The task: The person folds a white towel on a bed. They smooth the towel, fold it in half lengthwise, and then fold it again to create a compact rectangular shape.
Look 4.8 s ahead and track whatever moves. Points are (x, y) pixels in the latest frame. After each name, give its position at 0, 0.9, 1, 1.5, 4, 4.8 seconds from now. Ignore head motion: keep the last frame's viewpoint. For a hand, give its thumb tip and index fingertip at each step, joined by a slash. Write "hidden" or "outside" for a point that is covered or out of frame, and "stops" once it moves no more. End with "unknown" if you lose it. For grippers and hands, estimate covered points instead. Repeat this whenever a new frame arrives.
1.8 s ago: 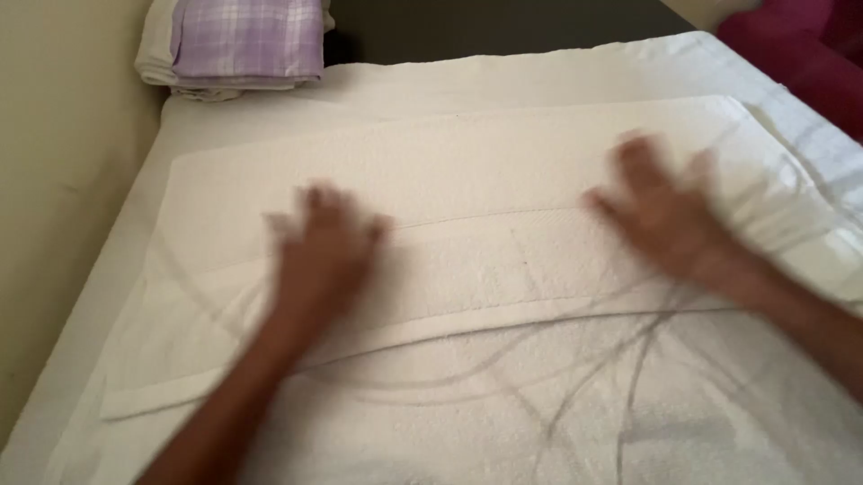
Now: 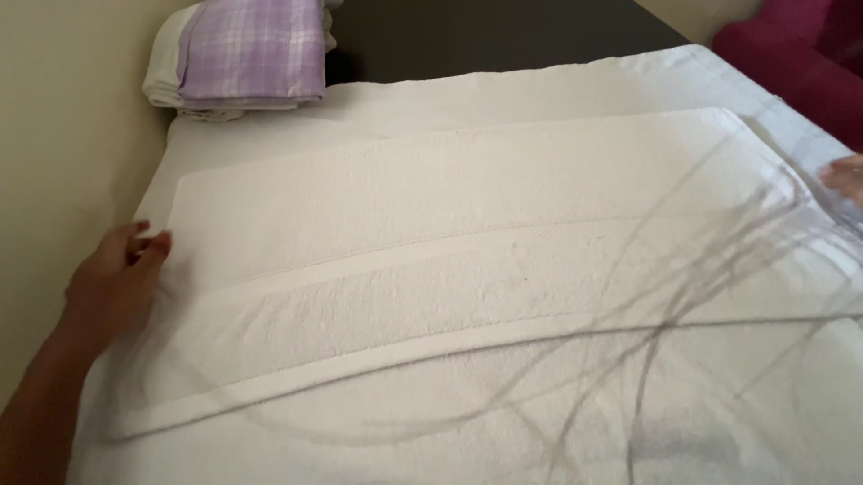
white towel: (479, 269) (478, 278) (479, 276) (457, 254) (505, 267) (505, 267)
left hand: (168, 238)/(142, 224) (193, 197)/(142, 166) (186, 200)/(132, 151) (106, 112)/(48, 66) (297, 312)/(265, 285) (442, 335)/(418, 264)
right hand: (815, 167)/(821, 175) (754, 147)/(748, 124) (758, 142)/(737, 126) (756, 102)/(743, 86) unknown

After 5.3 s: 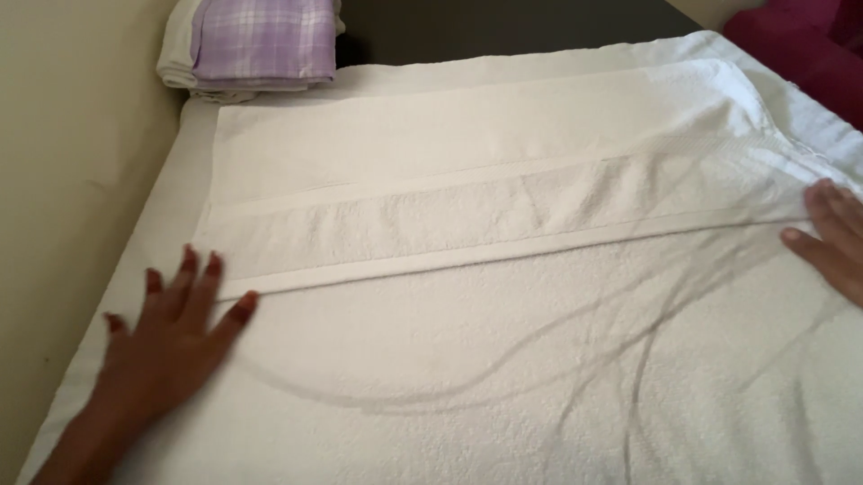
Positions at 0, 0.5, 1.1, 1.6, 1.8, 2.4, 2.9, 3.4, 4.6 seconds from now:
left hand: (249, 305)/(214, 251) (271, 271)/(208, 236) (509, 259)/(500, 206) (376, 273)/(367, 220) (318, 285)/(305, 229) (256, 282)/(222, 241) (482, 263)/(479, 212) (350, 280)/(355, 229) (197, 266)/(142, 234)

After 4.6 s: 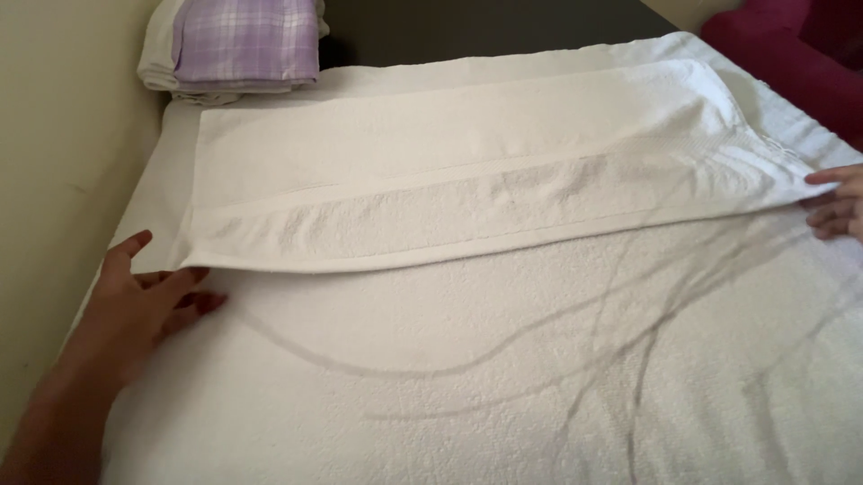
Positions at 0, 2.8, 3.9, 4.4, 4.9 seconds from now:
white towel: (479, 226) (485, 241) (495, 238) stops
left hand: (192, 272)/(136, 241) (212, 235)/(161, 243) (269, 164)/(265, 154) (473, 211)/(458, 170) (334, 175)/(309, 148)
right hand: (830, 189)/(821, 175) (797, 163)/(822, 159) (707, 147)/(736, 128) (542, 226)/(554, 164) (683, 158)/(720, 127)

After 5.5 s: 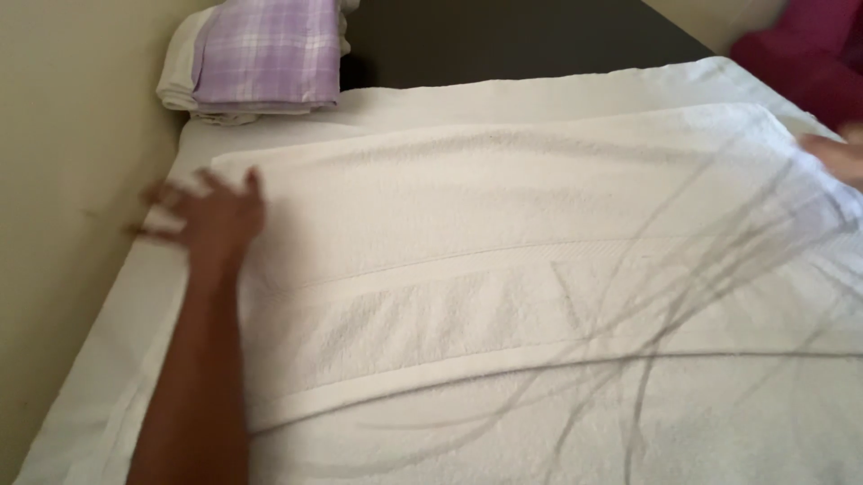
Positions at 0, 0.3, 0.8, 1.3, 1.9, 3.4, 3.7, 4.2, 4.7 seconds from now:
left hand: (248, 174)/(197, 172) (452, 147)/(419, 130) (470, 161)/(452, 132) (392, 155)/(364, 135) (220, 179)/(178, 178) (319, 240)/(290, 197) (219, 233)/(176, 215) (396, 211)/(371, 184) (474, 188)/(467, 156)
right hand: (792, 132)/(793, 143) (551, 142)/(565, 102) (541, 157)/(559, 119) (677, 143)/(711, 114) (784, 131)/(841, 133) (656, 191)/(690, 148) (712, 169)/(756, 142) (611, 190)/(622, 149) (506, 178)/(519, 131)

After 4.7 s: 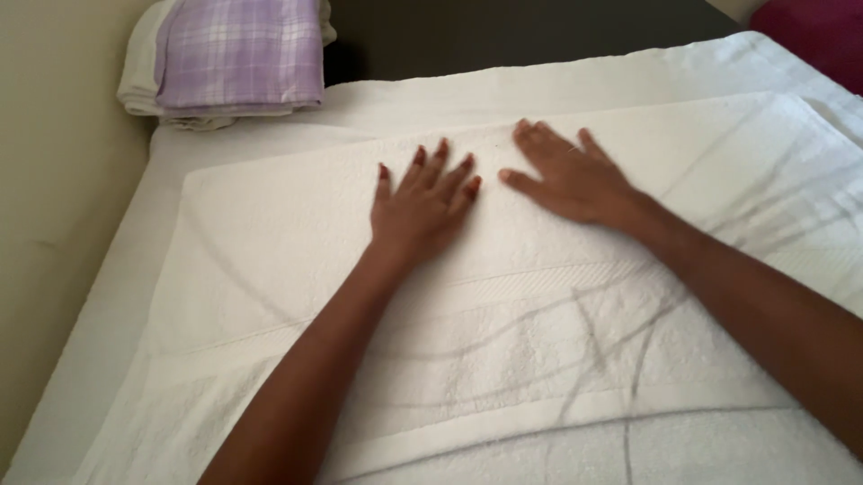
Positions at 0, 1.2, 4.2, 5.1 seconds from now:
left hand: (473, 189)/(466, 155) (212, 201)/(168, 195) outside/(189, 409) (428, 229)/(413, 184)
right hand: (507, 177)/(521, 128) (681, 134)/(735, 105) (785, 129)/(818, 138) (515, 214)/(529, 163)

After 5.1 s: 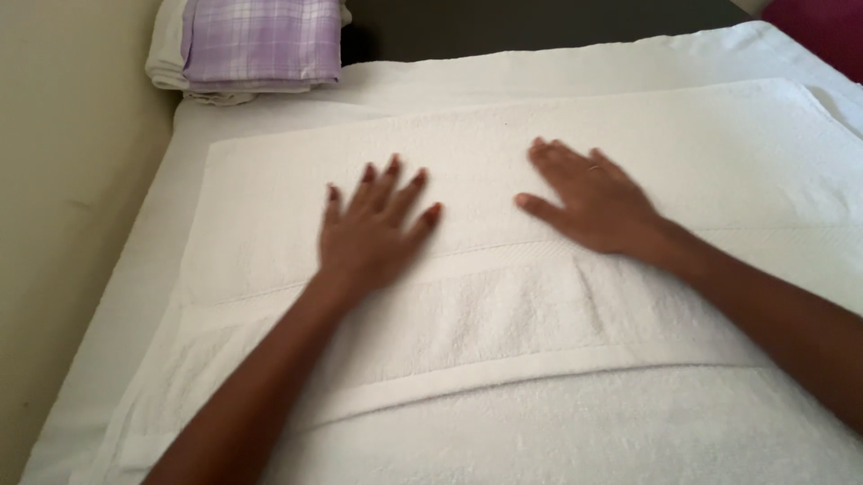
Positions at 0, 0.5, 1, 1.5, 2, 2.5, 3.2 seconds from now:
left hand: (436, 214)/(421, 170) (250, 205)/(220, 187) (229, 149)/(179, 161) (174, 101)/(143, 90) (251, 136)/(211, 123) (482, 191)/(468, 150) (275, 254)/(244, 219)
right hand: (522, 199)/(536, 149) (709, 140)/(735, 111) (791, 83)/(793, 90) (799, 76)/(798, 79) (758, 54)/(777, 27) (530, 183)/(541, 140) (805, 168)/(853, 145)

